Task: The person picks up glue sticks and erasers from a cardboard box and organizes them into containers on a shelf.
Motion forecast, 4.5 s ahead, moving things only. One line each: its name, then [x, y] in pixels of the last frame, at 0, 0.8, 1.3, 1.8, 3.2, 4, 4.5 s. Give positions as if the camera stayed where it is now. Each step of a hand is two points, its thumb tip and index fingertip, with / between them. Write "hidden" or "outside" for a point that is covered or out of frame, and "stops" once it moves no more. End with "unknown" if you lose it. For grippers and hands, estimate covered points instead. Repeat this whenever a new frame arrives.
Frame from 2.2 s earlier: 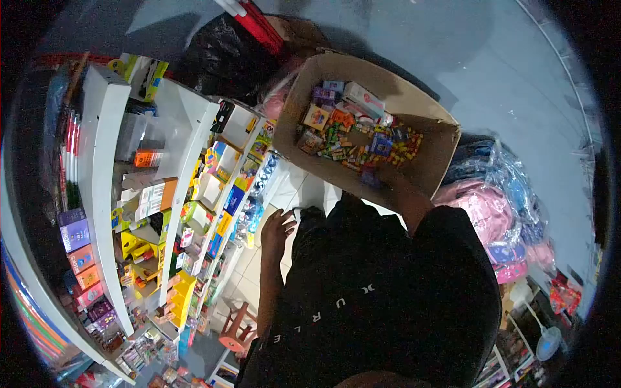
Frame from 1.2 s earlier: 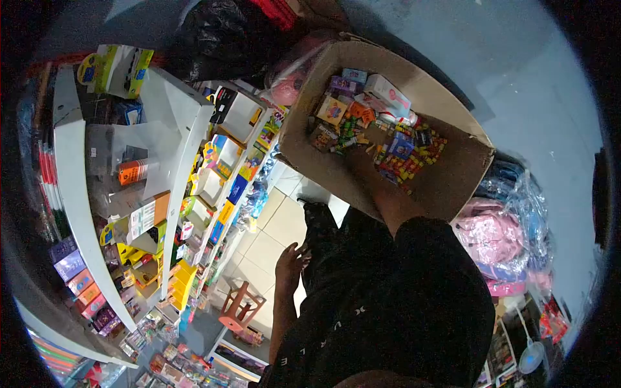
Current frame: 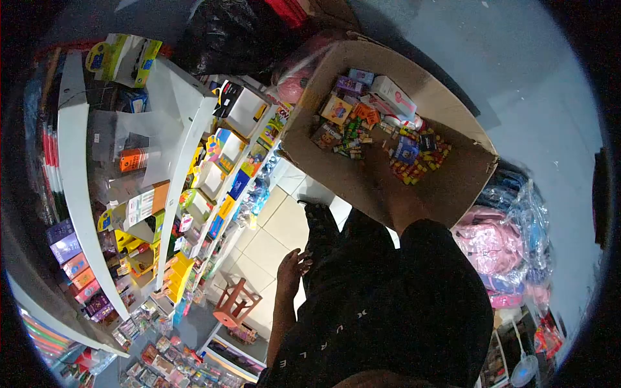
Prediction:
yellow-green glue stick with white cap: hidden hidden hidden hidden hidden [257, 260] [235, 303]
orange-yellow eraser: hidden hidden hidden hidden hidden [265, 270] [267, 297]
left hand: [294, 255]/[299, 249] [294, 252]/[299, 248] [294, 254]/[298, 251] [295, 250]/[300, 247] [293, 248]/[298, 244] [244, 279]/[256, 259] [221, 297]/[230, 295]
right hand: [361, 161]/[367, 147] [366, 150]/[364, 151] [358, 147]/[357, 133] [363, 141]/[365, 140] [366, 167]/[366, 167] [260, 269]/[268, 257] [252, 292]/[251, 285]

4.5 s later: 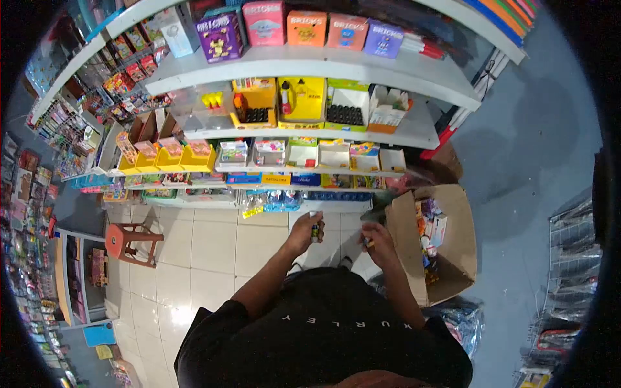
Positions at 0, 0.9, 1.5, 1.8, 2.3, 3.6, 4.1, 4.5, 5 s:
yellow-green glue stick with white cap: [315, 230] [267, 224] [279, 209] [282, 207] [302, 199] [268, 206] stops
blue and white eraser: [367, 240] [290, 221] [299, 207] [302, 205] [321, 195] [284, 200] stops
orange-yellow eraser: [371, 244] [303, 227] [330, 217] [336, 205] [343, 191] [322, 165] hidden hidden hidden
left hand: [320, 212]/[321, 220] [288, 230]/[274, 224] [297, 213]/[291, 208] [300, 211]/[294, 206] [320, 200]/[314, 195] [286, 205]/[280, 202] [286, 206]/[280, 204] stops
right hand: [365, 232]/[364, 227] [303, 215]/[293, 208] [323, 223]/[323, 213] [352, 242]/[354, 235] [341, 196]/[342, 190] [326, 168]/[321, 163] [326, 168]/[323, 160] [322, 168]/[324, 155] [319, 167]/[321, 151]

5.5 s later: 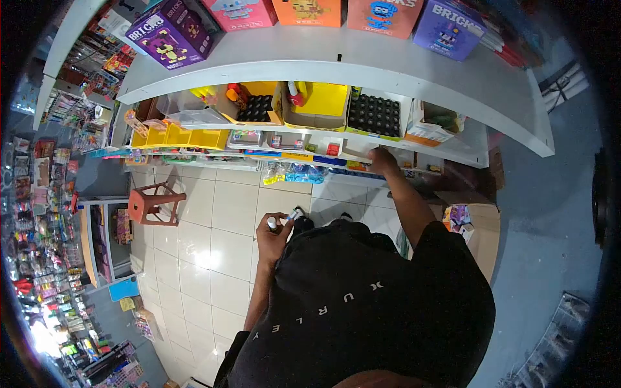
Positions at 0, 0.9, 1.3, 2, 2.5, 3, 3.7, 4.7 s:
yellow-green glue stick with white cap: [272, 223] [275, 221] [276, 222] [273, 224] [273, 224] [274, 224] [309, 205] [201, 212]
blue and white eraser: [292, 216] [295, 215] [297, 215] [294, 216] [293, 217] [295, 216] [325, 208] [268, 176]
left hand: [292, 221]/[286, 219] [295, 220]/[287, 221] [295, 220]/[288, 219] [293, 222]/[287, 222] [291, 224]/[282, 225] [293, 223]/[287, 221] [323, 211]/[316, 204] [212, 216]/[205, 216]
right hand: [368, 169]/[370, 158] [370, 166]/[373, 152] [366, 164]/[368, 145] [366, 163]/[371, 148] [367, 162]/[370, 142] [365, 162]/[371, 142] [326, 203]/[324, 201] [266, 176]/[271, 172]

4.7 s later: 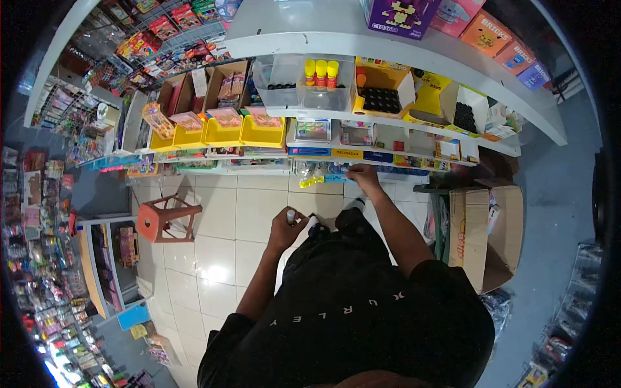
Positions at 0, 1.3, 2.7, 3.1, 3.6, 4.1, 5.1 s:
yellow-green glue stick with white cap: [291, 216] [269, 223] [276, 224] [276, 226] [282, 221] [286, 217] [349, 160]
left hand: [307, 219]/[297, 220] [284, 222]/[275, 224] [290, 224]/[282, 225] [291, 226]/[282, 227] [297, 223]/[289, 224] [302, 218]/[294, 219] [353, 163]/[365, 142]
right hand: [346, 172]/[348, 169] [341, 127]/[349, 118] [349, 144]/[346, 140] [348, 146]/[346, 140] [385, 152]/[385, 148] [383, 151]/[383, 149] [388, 164]/[390, 158]

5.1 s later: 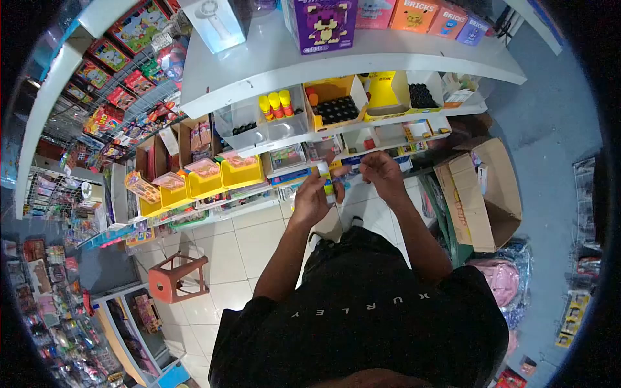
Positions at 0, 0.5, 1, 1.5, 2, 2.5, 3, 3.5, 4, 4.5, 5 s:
yellow-green glue stick with white cap: [325, 177] [348, 176] [402, 127] [412, 81] stops
left hand: [327, 179]/[333, 156] [358, 187]/[351, 150] [387, 168]/[382, 136] [431, 146]/[438, 120] [430, 145]/[430, 119] [431, 147]/[428, 120] [431, 147]/[427, 120] [405, 217]/[407, 195] [408, 238]/[413, 224] [440, 265]/[444, 252] [466, 265]/[466, 253]
right hand: [360, 168]/[361, 162] [360, 172]/[358, 166] [423, 121]/[421, 121] [424, 75]/[425, 68] [418, 75]/[419, 63] [420, 70]/[420, 58] [427, 75]/[424, 62] [424, 200]/[426, 191] [422, 242]/[424, 236] [458, 259]/[460, 255] [487, 254]/[487, 251]

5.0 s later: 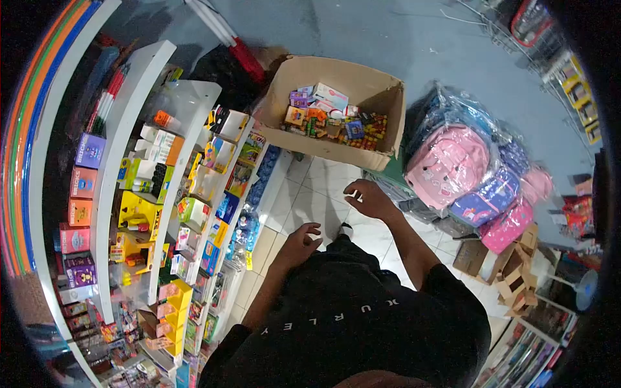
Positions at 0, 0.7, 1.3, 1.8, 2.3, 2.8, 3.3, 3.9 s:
left hand: [321, 242]/[318, 226] [273, 191]/[272, 183] [248, 169]/[246, 164] [265, 172]/[262, 169] [279, 196]/[275, 196] [289, 202]/[286, 203] [291, 203]/[287, 205] [296, 205]/[291, 207]
right hand: [348, 199]/[348, 194] [289, 182]/[287, 175] [287, 140]/[288, 137] [367, 155]/[368, 153] [315, 134]/[318, 129] [312, 131]/[319, 126] [321, 129]/[330, 123] [315, 126]/[325, 120]

